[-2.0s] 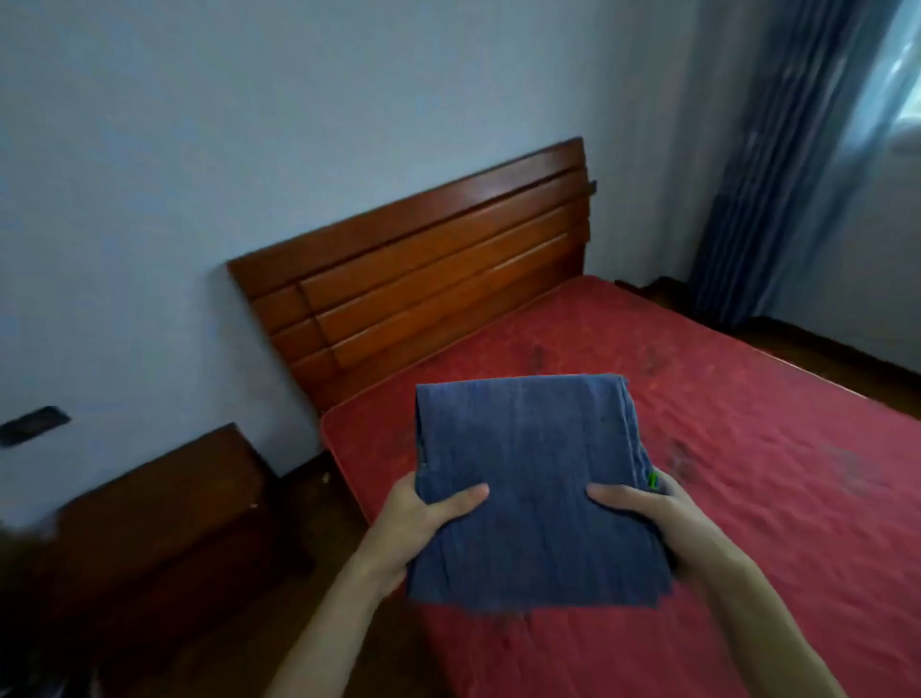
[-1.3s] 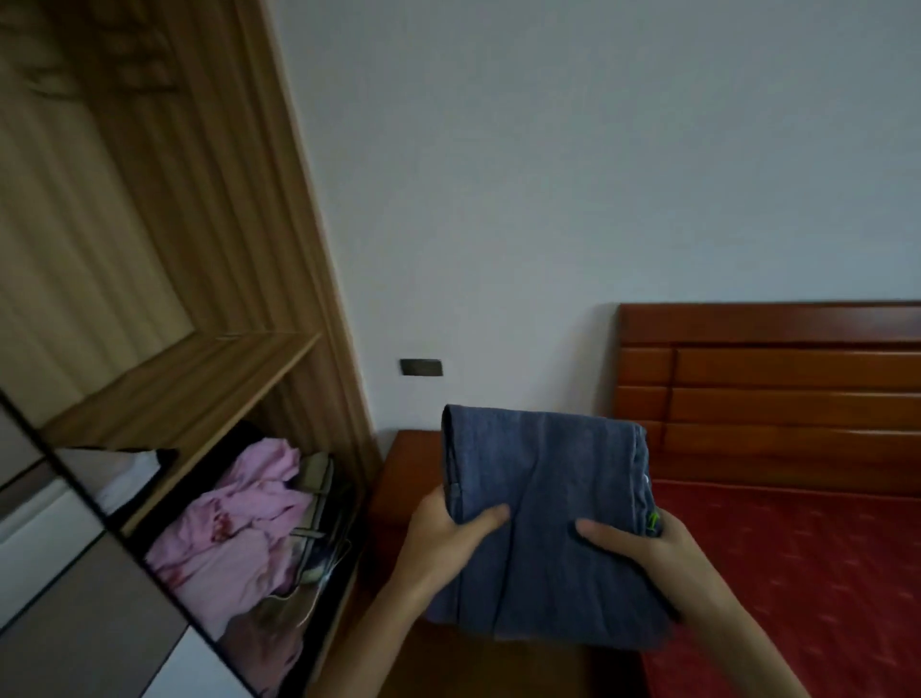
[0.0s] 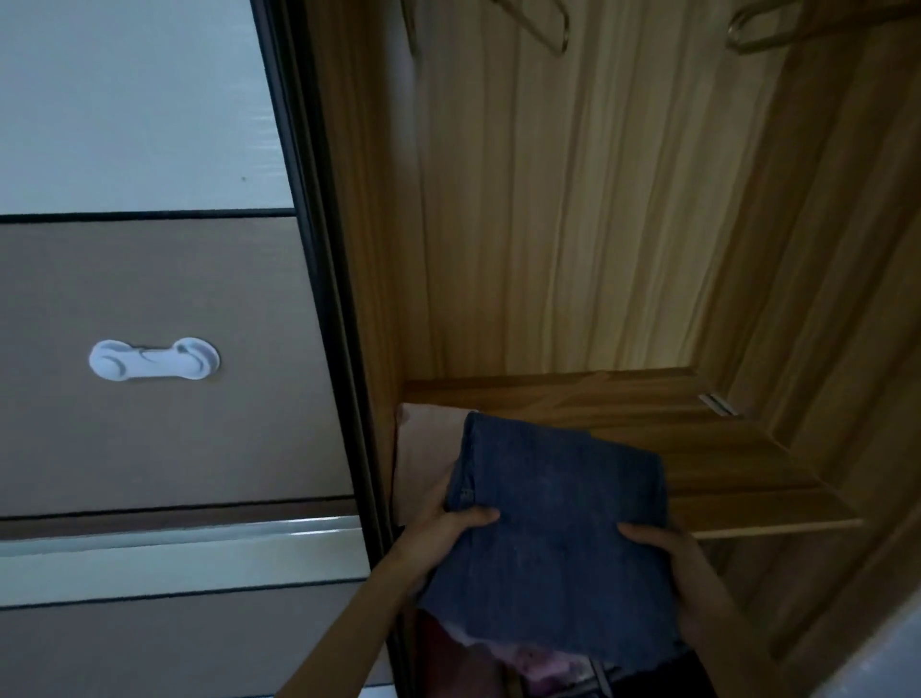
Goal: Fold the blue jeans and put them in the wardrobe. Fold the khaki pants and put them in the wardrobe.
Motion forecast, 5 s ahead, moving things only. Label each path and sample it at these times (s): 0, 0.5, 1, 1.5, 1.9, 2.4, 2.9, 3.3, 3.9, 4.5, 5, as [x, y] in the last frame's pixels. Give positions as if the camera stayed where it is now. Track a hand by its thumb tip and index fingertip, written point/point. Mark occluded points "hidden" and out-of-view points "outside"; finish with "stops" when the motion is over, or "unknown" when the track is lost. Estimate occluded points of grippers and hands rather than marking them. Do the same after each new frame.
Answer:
folded blue jeans: [555, 538] [467, 422] [453, 457] [453, 456] [453, 456] [453, 456] hidden hidden hidden hidden hidden
left hand: [506, 516]/[496, 476] [426, 408]/[388, 382] [457, 477]/[439, 459] [457, 490]/[442, 491] [452, 571]/[439, 570] outside unknown
right hand: [612, 531]/[606, 495] [483, 409]/[480, 413] [464, 447]/[462, 447] [472, 460]/[469, 459] [482, 530]/[479, 535] outside unknown

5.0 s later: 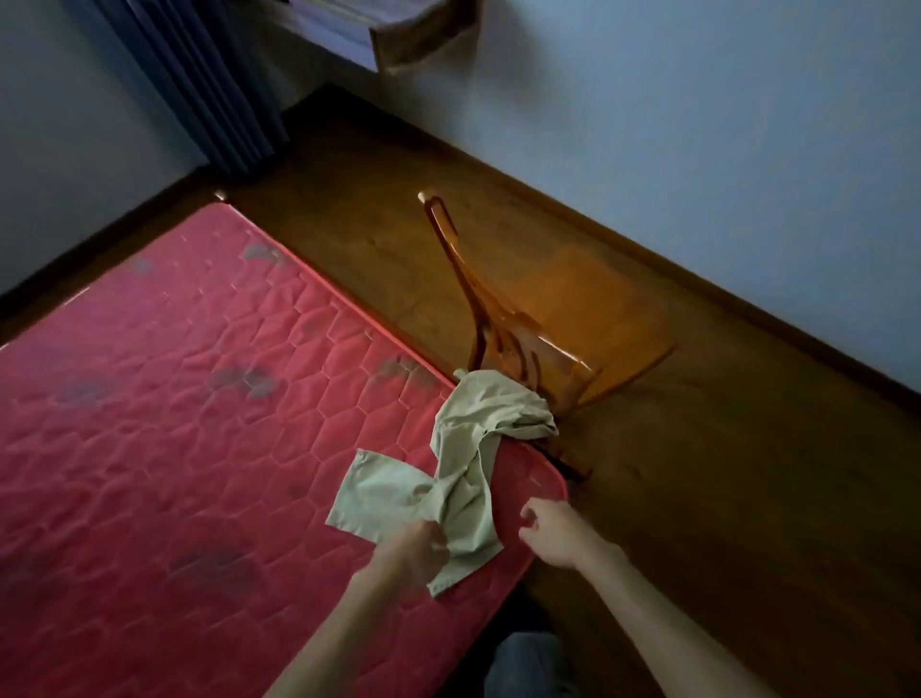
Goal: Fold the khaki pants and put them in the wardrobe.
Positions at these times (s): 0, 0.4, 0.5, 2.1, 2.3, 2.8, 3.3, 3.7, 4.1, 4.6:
khaki pants: [458, 472] [458, 472] [458, 470] [264, 578] [114, 615] outside outside outside outside outside
left hand: [440, 552]/[442, 553] [455, 531]/[464, 523] [446, 529]/[450, 529] [29, 616]/[64, 595] outside unknown
right hand: [520, 529]/[520, 516] [486, 515]/[478, 513] [479, 513]/[480, 509] outside/[233, 646] [141, 622]/[146, 539] outside outside outside outside outside

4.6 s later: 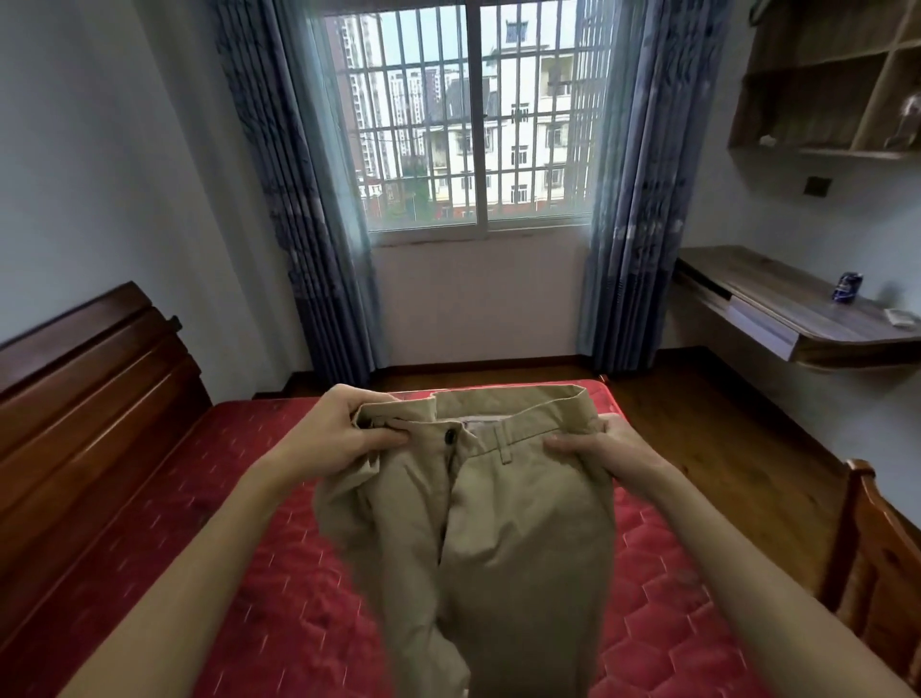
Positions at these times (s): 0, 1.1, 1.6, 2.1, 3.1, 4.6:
khaki pants: [486, 540] [550, 523] [515, 501] [504, 482] [451, 317] [465, 690]
left hand: [407, 438]/[420, 420] [495, 459]/[477, 446] [497, 358]/[506, 363] [458, 367]/[421, 337] [429, 189]/[402, 178] outside
right hand: [545, 443]/[549, 438] [620, 355]/[617, 373] [457, 406]/[482, 331] [544, 330]/[536, 333] [518, 208]/[494, 203] outside

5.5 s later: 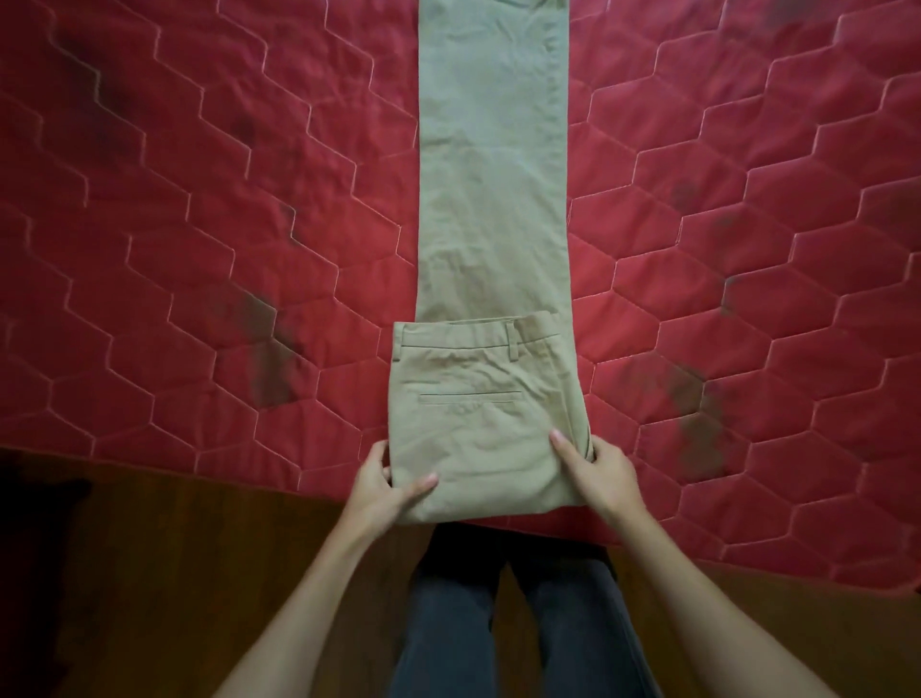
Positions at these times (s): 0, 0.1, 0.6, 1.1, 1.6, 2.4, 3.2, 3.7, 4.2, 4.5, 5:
khaki pants: [489, 309] [493, 316] [499, 342] [510, 230] [497, 238] [487, 264] [468, 246] [478, 269] [331, 209] hidden hidden
left hand: [437, 481]/[406, 448] [433, 466]/[407, 442] [434, 500]/[401, 477] [355, 219]/[410, 303] [451, 314]/[405, 302] [337, 229]/[401, 275] [439, 237]/[388, 206] [440, 280]/[434, 303] [168, 338]/[211, 290] unknown
right hand: [554, 430]/[560, 456] [563, 433]/[569, 470] [569, 490]/[603, 473] [641, 273]/[607, 292] [549, 320]/[564, 328] [579, 228]/[568, 238] [515, 241]/[543, 195] [531, 266]/[532, 278] [482, 235]/[457, 233] unknown

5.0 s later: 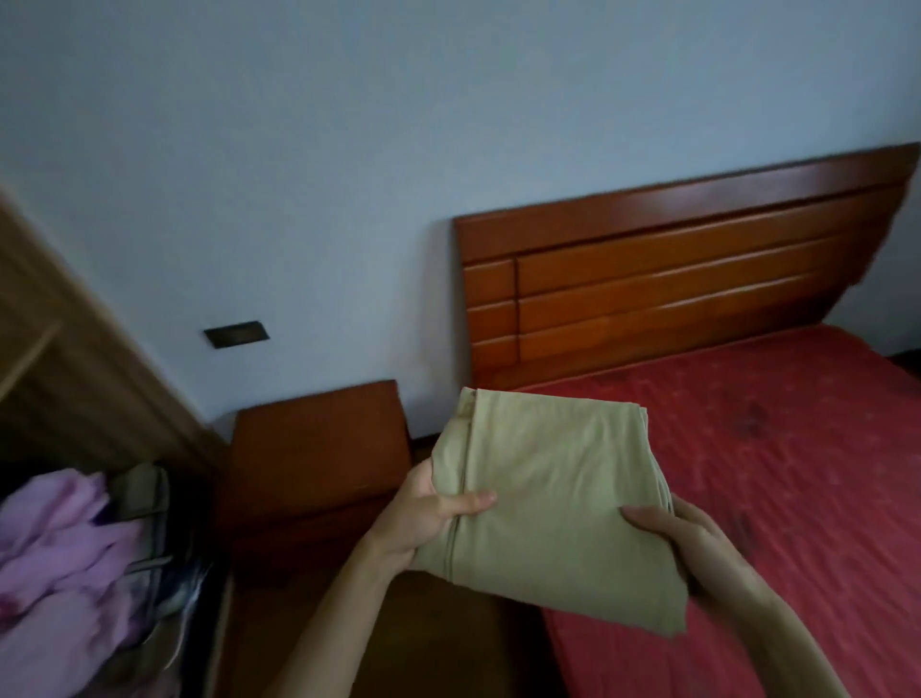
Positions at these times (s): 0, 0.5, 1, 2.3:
khaki pants: [554, 504] [294, 371] [53, 405] outside
left hand: [498, 501]/[488, 460] [234, 371]/[224, 370] outside outside
right hand: [630, 514]/[612, 496] [342, 350]/[335, 347] [89, 372]/[103, 365] outside

